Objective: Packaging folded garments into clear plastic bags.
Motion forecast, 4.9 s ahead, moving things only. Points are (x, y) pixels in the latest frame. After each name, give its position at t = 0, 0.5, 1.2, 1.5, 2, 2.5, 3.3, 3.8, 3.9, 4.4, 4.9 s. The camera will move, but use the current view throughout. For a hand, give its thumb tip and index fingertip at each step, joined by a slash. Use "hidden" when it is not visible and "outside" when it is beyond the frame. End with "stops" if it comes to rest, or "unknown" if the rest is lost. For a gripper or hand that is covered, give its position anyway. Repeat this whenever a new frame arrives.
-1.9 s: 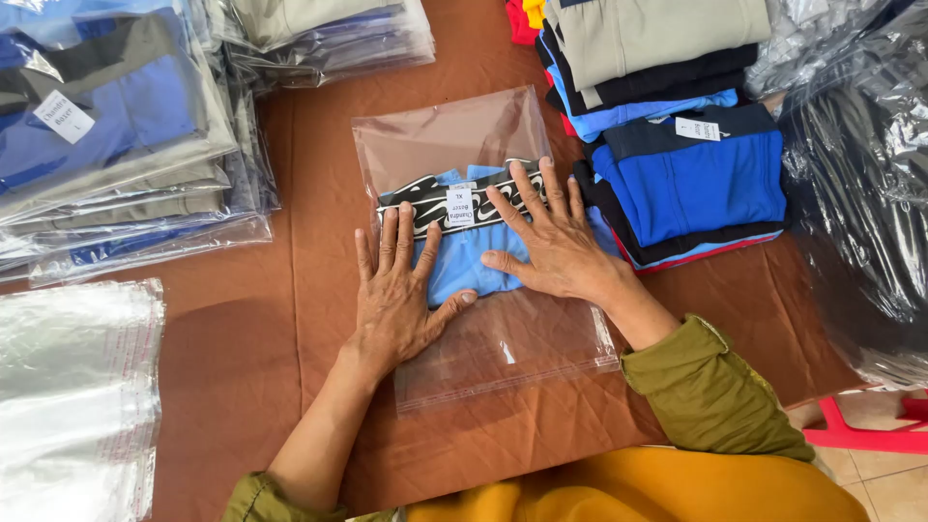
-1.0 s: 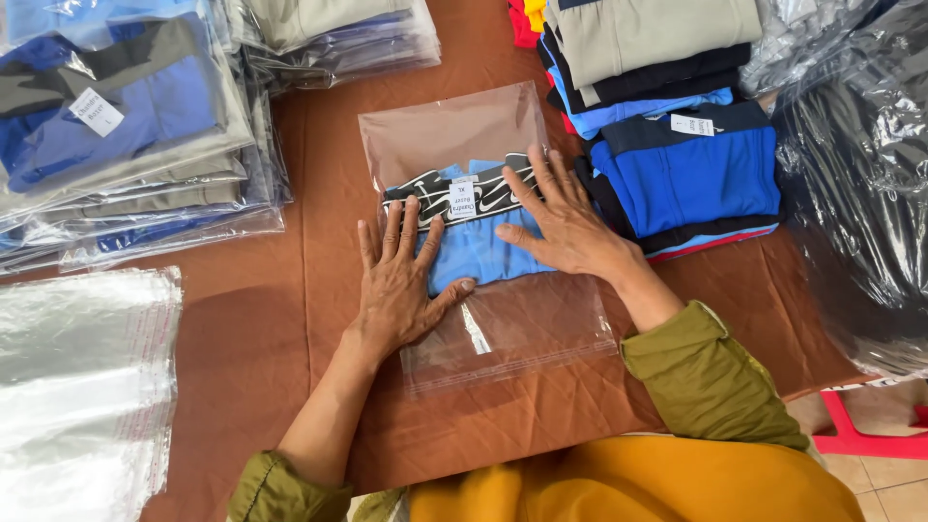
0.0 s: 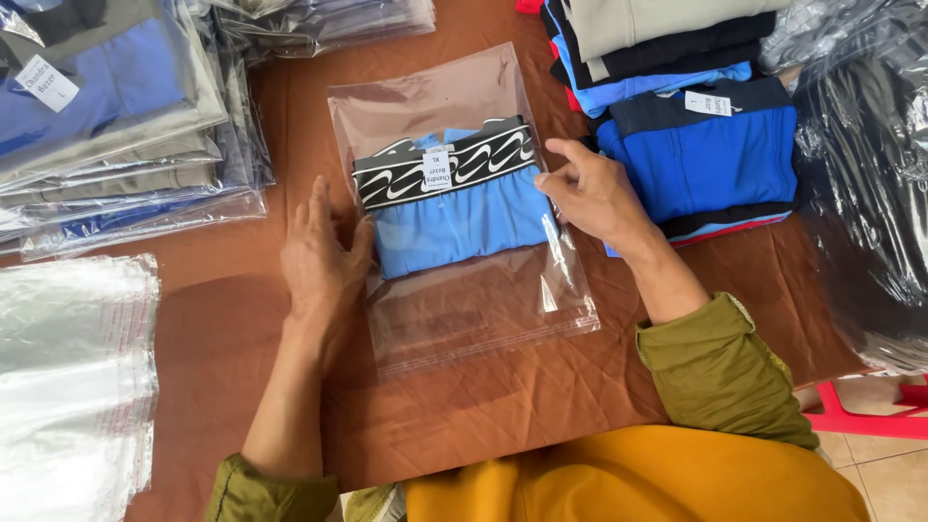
light blue boxer briefs in clear plastic bag: (452, 204) (453, 204) (448, 190) (451, 180) (436, 173) (456, 196) (435, 134) (450, 149) (451, 148) (456, 170) (455, 181)
left hand: (367, 225)/(320, 178) (378, 279)/(363, 281) (370, 259)/(369, 266) (366, 246)/(370, 247) (318, 199)/(324, 205) (288, 216)/(307, 210) (310, 198)/(319, 195) (350, 218)/(354, 249) (351, 227)/(356, 239) (371, 251)/(368, 261) (373, 247)/(371, 259)
right hand: (544, 182)/(545, 148) (552, 199)/(557, 208) (549, 210)/(544, 216) (549, 183)/(541, 186) (567, 159)/(552, 134) (619, 147)/(599, 114) (597, 129)/(595, 124) (547, 192)/(545, 195) (542, 181)/(543, 194) (544, 187)/(555, 162) (556, 189)/(553, 168)

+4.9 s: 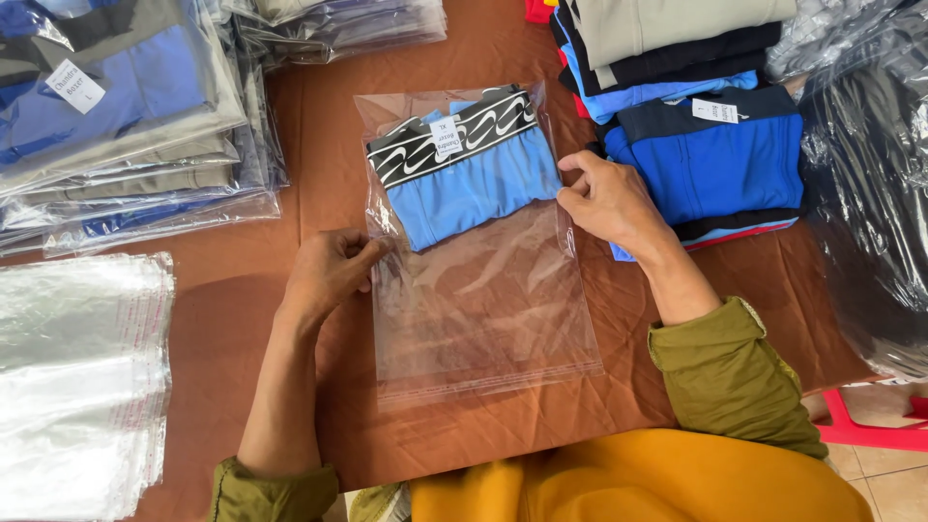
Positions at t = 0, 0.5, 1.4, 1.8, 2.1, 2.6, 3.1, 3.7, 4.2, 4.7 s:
light blue boxer briefs in clear plastic bag: (465, 184) (467, 207) (469, 243) (468, 241) (464, 239) (462, 241) (460, 241) (467, 229) (467, 229) (462, 221)
left hand: (385, 248)/(382, 260) (381, 274)/(378, 290) (359, 199)/(359, 199) (360, 200)/(360, 196) (343, 201)/(354, 203) (351, 201)/(360, 202) (343, 197)/(352, 199) (470, 253)/(423, 187) (479, 269)/(437, 202) (477, 269)/(432, 194)
right hand: (565, 193)/(562, 173) (565, 224)/(570, 232) (568, 223)/(541, 212) (565, 226)/(541, 216) (559, 224)/(538, 198) (548, 194)/(542, 207) (554, 192)/(550, 209) (506, 203)/(510, 142) (498, 225)/(497, 169) (459, 275)/(449, 208)

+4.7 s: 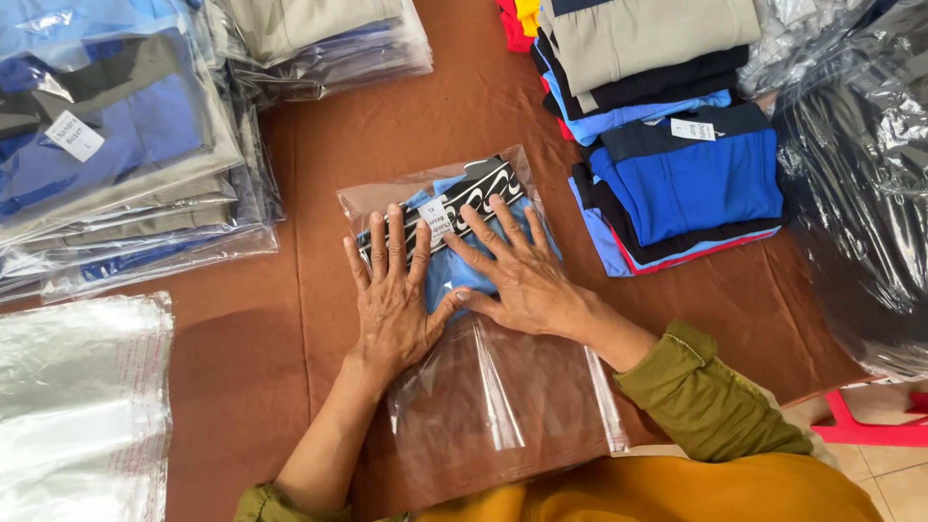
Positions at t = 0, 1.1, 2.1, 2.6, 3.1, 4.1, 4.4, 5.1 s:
light blue boxer briefs in clear plastic bag: (455, 246) (452, 241) (454, 234) (451, 222) (450, 208) (447, 208) (444, 208) (452, 187)
left hand: (472, 293)/(424, 222) (465, 293)/(416, 221) (371, 260)/(361, 248) (376, 259)/(343, 253) (364, 263)/(361, 259) (356, 280)/(368, 284) (362, 286)/(370, 279) (338, 231)/(337, 224)
right hand: (455, 300)/(442, 235) (436, 302)/(412, 253) (542, 218)/(546, 222) (550, 198)/(539, 201) (554, 205)/(545, 203) (549, 240)/(549, 248) (548, 246)/(549, 250) (570, 166)/(561, 169)

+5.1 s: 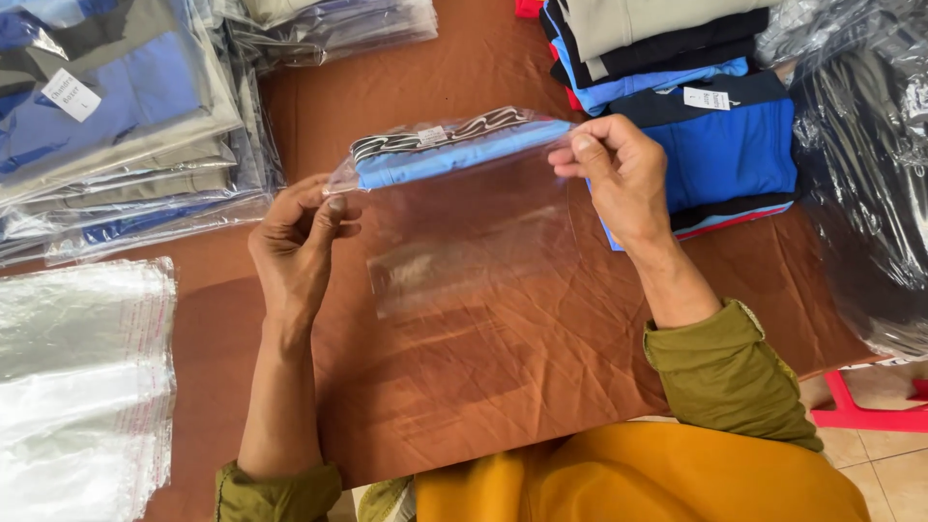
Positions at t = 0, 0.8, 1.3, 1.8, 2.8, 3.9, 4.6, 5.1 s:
light blue boxer briefs in clear plastic bag: (457, 155) (450, 136) (450, 181) (454, 190) (452, 204) (475, 264) (474, 260) (473, 257)
left hand: (340, 198)/(339, 191) (323, 189)/(328, 186) (359, 245)/(361, 243) (365, 256)/(367, 261) (368, 232)/(366, 230) (387, 228)/(377, 253) (476, 279)/(446, 223) (474, 278)/(446, 221)
right hand: (579, 136)/(570, 139) (595, 125)/(593, 133) (568, 195)/(561, 201) (561, 213)/(560, 218) (545, 191)/(530, 163) (546, 210)/(559, 233) (477, 265)/(470, 203) (476, 265)/(469, 205)

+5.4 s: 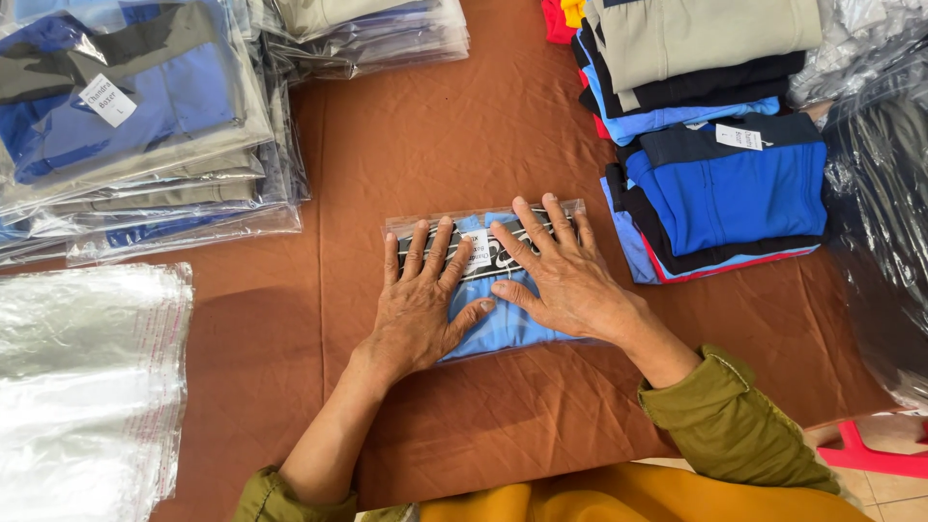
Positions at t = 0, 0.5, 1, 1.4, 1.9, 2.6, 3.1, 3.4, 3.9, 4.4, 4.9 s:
light blue boxer briefs in clear plastic bag: (493, 281) (493, 282) (495, 280) (492, 277) (494, 284) (490, 284) (479, 251) (473, 246) stops
left hand: (494, 304)/(468, 244) (493, 305)/(467, 243) (525, 342)/(497, 261) (522, 339)/(495, 258) (412, 260)/(388, 215) (392, 246)/(374, 196) (458, 266)/(409, 204) unknown
right hand: (497, 289)/(492, 227) (499, 293)/(494, 228) (509, 325)/(504, 238) (506, 320)/(502, 233) (553, 228)/(553, 191) (566, 221)/(555, 183) (531, 237)/(541, 174) (511, 269)/(514, 206) (507, 273)/(514, 202) (504, 279)/(509, 209) (504, 280)/(510, 211)

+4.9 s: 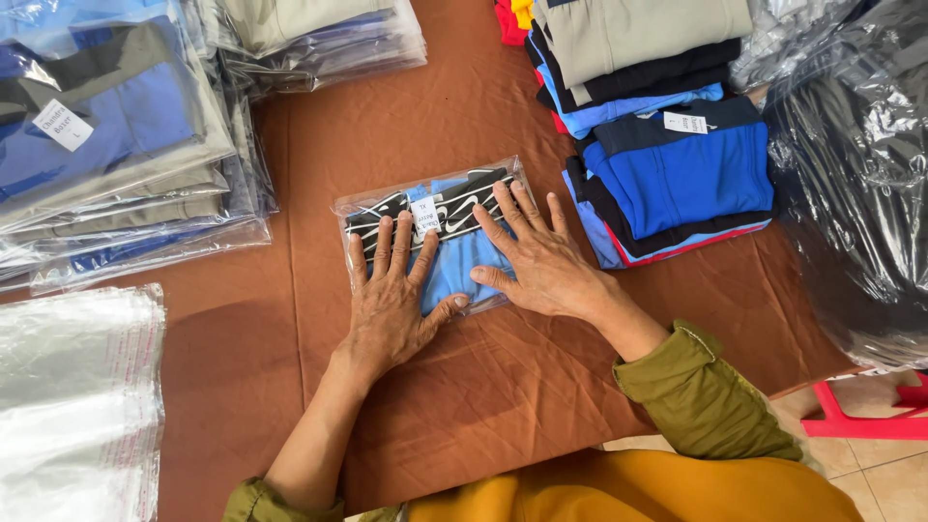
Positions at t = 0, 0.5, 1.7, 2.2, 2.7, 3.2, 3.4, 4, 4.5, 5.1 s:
left hand: (473, 298)/(433, 234) (472, 302)/(433, 233) (459, 324)/(430, 235) (455, 321)/(429, 233) (376, 256)/(340, 245) (377, 260)/(354, 257) (376, 257)/(354, 254) (353, 253)/(323, 217) (356, 260)/(332, 221) (364, 261)/(345, 227)
right hand: (473, 276)/(474, 209) (473, 278)/(474, 211) (497, 306)/(484, 217) (497, 306)/(483, 221) (526, 235)/(543, 212) (520, 236)/(532, 223) (522, 232)/(529, 222) (535, 216)/(528, 175) (548, 213)/(531, 183) (535, 214)/(519, 189)

